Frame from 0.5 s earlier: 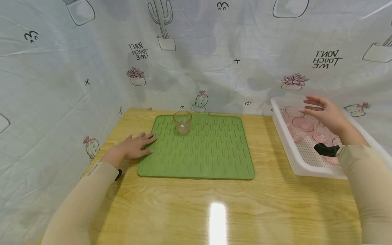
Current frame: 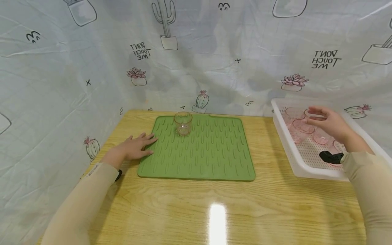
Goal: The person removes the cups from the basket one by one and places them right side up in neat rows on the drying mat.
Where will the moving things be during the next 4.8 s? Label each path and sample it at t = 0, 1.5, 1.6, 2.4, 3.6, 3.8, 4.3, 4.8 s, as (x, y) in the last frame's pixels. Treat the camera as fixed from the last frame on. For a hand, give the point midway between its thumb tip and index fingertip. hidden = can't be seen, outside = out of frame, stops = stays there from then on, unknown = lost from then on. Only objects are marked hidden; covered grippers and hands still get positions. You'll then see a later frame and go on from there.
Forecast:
clear pink cup: (301, 131) (301, 131) (301, 131) (301, 131) (310, 122) (310, 120) (312, 116) (307, 114)
right hand: (306, 113) (304, 128) (304, 128) (302, 129) (311, 117) (311, 115) (313, 111) (308, 108)

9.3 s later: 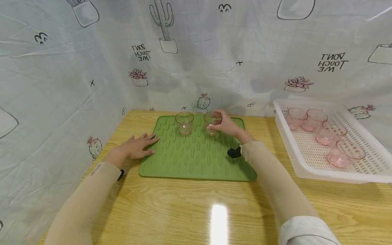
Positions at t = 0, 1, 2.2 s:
right hand: (209, 118) (206, 120) (216, 114)

